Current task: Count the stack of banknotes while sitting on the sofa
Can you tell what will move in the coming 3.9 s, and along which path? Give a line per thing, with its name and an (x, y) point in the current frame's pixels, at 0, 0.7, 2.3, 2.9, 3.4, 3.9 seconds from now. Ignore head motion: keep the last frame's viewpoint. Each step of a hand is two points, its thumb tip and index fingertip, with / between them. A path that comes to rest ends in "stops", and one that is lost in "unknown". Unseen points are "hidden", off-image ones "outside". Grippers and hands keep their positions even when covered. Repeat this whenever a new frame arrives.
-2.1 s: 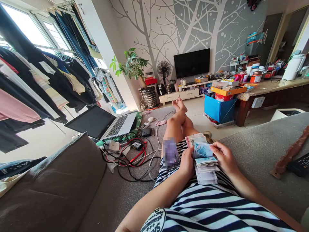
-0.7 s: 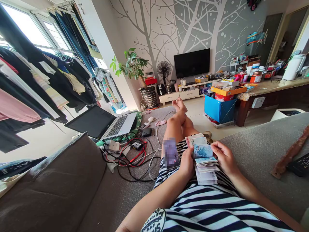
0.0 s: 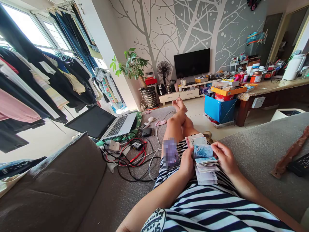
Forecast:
stack of banknotes: (204, 159) (204, 159) hidden (197, 157) stops
right hand: (211, 145)/(211, 152) (208, 147)/(212, 155) (209, 148)/(211, 154) (200, 132)/(201, 130) (212, 131)/(213, 130) (227, 119)/(228, 112)

